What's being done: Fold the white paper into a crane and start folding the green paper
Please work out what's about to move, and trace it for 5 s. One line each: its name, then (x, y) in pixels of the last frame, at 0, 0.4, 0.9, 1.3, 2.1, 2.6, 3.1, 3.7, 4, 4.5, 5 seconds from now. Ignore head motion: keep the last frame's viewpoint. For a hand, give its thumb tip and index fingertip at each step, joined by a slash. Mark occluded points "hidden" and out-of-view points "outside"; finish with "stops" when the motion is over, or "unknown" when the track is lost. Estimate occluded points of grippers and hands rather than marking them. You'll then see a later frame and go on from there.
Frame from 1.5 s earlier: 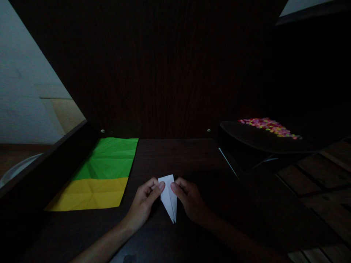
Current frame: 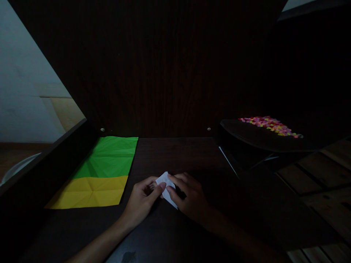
white folded origami paper: (168, 188) (168, 190) (167, 192) (167, 191) (171, 188) (170, 189) (169, 189) (170, 196) (171, 199) (172, 199) (166, 191)
left hand: (166, 184)/(165, 192) (167, 186)/(167, 191) (167, 188)/(166, 193) (167, 185)/(167, 191) (166, 187)/(166, 177) (165, 187)/(168, 186) (165, 187)/(166, 181) (167, 193)/(168, 181) (168, 196)/(170, 183) (171, 199)/(171, 185) (165, 186)/(165, 174)
right hand: (170, 188)/(165, 176) (170, 187)/(165, 177) (172, 190)/(164, 184) (171, 190)/(165, 181) (173, 182)/(168, 177) (171, 184)/(169, 182) (173, 190)/(167, 183) (170, 194)/(170, 187) (170, 194)/(173, 187) (170, 190)/(172, 189) (168, 193)/(169, 180)

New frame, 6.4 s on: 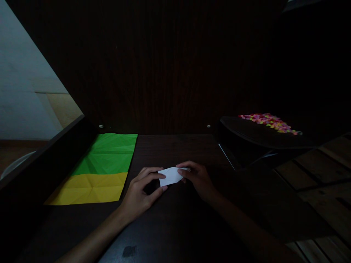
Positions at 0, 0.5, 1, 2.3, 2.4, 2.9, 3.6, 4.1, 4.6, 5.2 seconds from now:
white folded origami paper: (172, 175) (172, 171) (170, 174) (168, 185) (168, 185) (172, 197) (171, 208) (164, 183) stops
left hand: (165, 187)/(167, 179) (164, 181)/(168, 177) (166, 184)/(166, 179) (172, 194)/(173, 196) (172, 193)/(172, 195) (176, 203)/(176, 204) (176, 215)/(173, 219) (169, 187)/(170, 189) (168, 186)/(169, 187) (171, 190)/(169, 190)
right hand: (177, 170)/(177, 168) (169, 184)/(172, 166) (168, 187)/(168, 170) (172, 181)/(173, 185) (172, 180)/(174, 185) (170, 183)/(179, 190) (171, 184)/(183, 198) (166, 189)/(174, 195) (170, 183)/(172, 192) (172, 185)/(173, 195)

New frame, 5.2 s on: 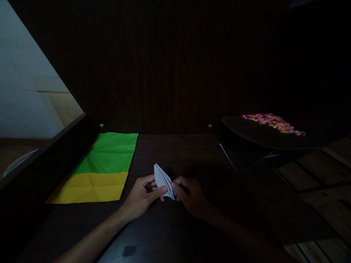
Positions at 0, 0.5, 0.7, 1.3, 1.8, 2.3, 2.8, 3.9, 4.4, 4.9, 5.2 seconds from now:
white folded origami paper: (164, 183) (165, 185) (164, 182) (165, 173) (166, 170) (166, 170) (167, 169) (167, 179) (168, 179) (167, 182) (167, 184)
left hand: (171, 190)/(170, 190) (172, 192)/(170, 192) (169, 188)/(168, 188) (168, 185)/(159, 162) (165, 184)/(160, 170) (164, 184)/(166, 182) (166, 187)/(165, 180) (166, 183)/(161, 181) (166, 184)/(156, 177) (170, 185)/(161, 194) (168, 188)/(162, 195)
right hand: (173, 185)/(174, 195) (174, 185)/(176, 196) (174, 184)/(171, 191) (172, 181)/(169, 169) (173, 179)/(175, 175) (173, 181)/(173, 175) (174, 178)/(175, 176) (170, 183)/(174, 177) (172, 182)/(179, 178) (171, 184)/(180, 181) (171, 187)/(179, 182)

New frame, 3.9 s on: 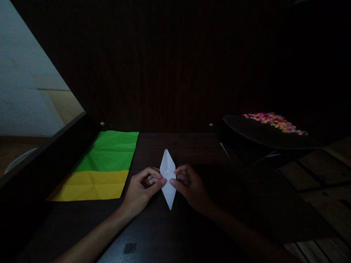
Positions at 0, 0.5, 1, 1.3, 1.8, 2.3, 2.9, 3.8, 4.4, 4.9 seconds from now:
white folded origami paper: (168, 178) (168, 178) (168, 181) (167, 183) (167, 185) (167, 182) (168, 175) (168, 177) (167, 176) (169, 173)
left hand: (167, 181)/(162, 180) (167, 183)/(156, 175) (171, 184)/(162, 193) (169, 187)/(162, 194) (168, 186)/(162, 192) (169, 185)/(159, 195) (168, 180)/(166, 179) (167, 181)/(173, 175) (167, 182)/(173, 177) (176, 196)/(174, 181)
right hand: (171, 181)/(175, 176) (172, 180)/(180, 177) (172, 183)/(180, 180) (172, 186)/(180, 181) (172, 187)/(180, 183) (173, 183)/(178, 180) (173, 182)/(171, 179) (173, 178)/(178, 168) (173, 179)/(176, 168) (175, 176)/(179, 169)

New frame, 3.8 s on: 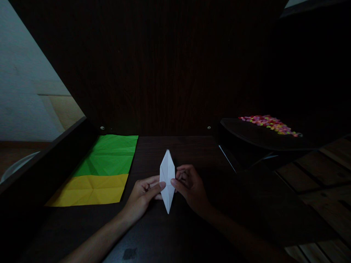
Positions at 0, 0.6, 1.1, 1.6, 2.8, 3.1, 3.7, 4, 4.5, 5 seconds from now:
white folded origami paper: (167, 180) (167, 179) (169, 176) (170, 174) (166, 181) (167, 182) (166, 180) (162, 176) (156, 173) (150, 177)
left hand: (166, 184)/(173, 178) (167, 185)/(173, 180) (176, 199)/(173, 184) (169, 185)/(161, 166) (160, 179)/(163, 182) (166, 182)/(165, 178) (165, 183)/(163, 178) (161, 177)/(157, 174) (158, 176)/(153, 168) (159, 173)/(157, 180)
right hand: (173, 181)/(178, 171) (173, 182)/(176, 171) (175, 179)/(179, 172) (175, 178)/(178, 170) (174, 183)/(170, 184) (176, 181)/(171, 183) (170, 185)/(169, 182) (167, 192)/(167, 180) (169, 186)/(168, 176) (166, 192)/(162, 179)

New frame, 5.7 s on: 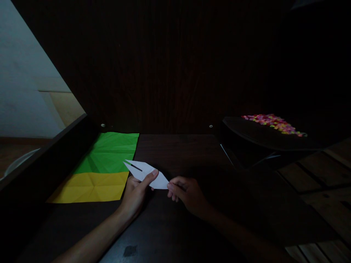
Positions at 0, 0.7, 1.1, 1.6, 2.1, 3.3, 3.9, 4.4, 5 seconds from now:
white folded origami paper: (149, 175) (148, 177) (148, 176) (150, 180) (162, 182) (168, 189) (170, 187) (168, 191) (168, 198)
left hand: (158, 171)/(156, 181) (156, 172)/(158, 174) (156, 173)/(158, 178) (158, 178)/(157, 183) (170, 190)/(168, 191) (166, 186)/(160, 196) (169, 185)/(166, 194) (168, 184)/(169, 191) (172, 191)/(180, 195)
right hand: (168, 185)/(168, 194) (167, 186)/(170, 196) (171, 185)/(171, 194) (168, 193)/(169, 196) (173, 186)/(173, 192) (172, 187)/(171, 197) (174, 182)/(177, 194) (176, 178)/(176, 194) (179, 178)/(177, 183)

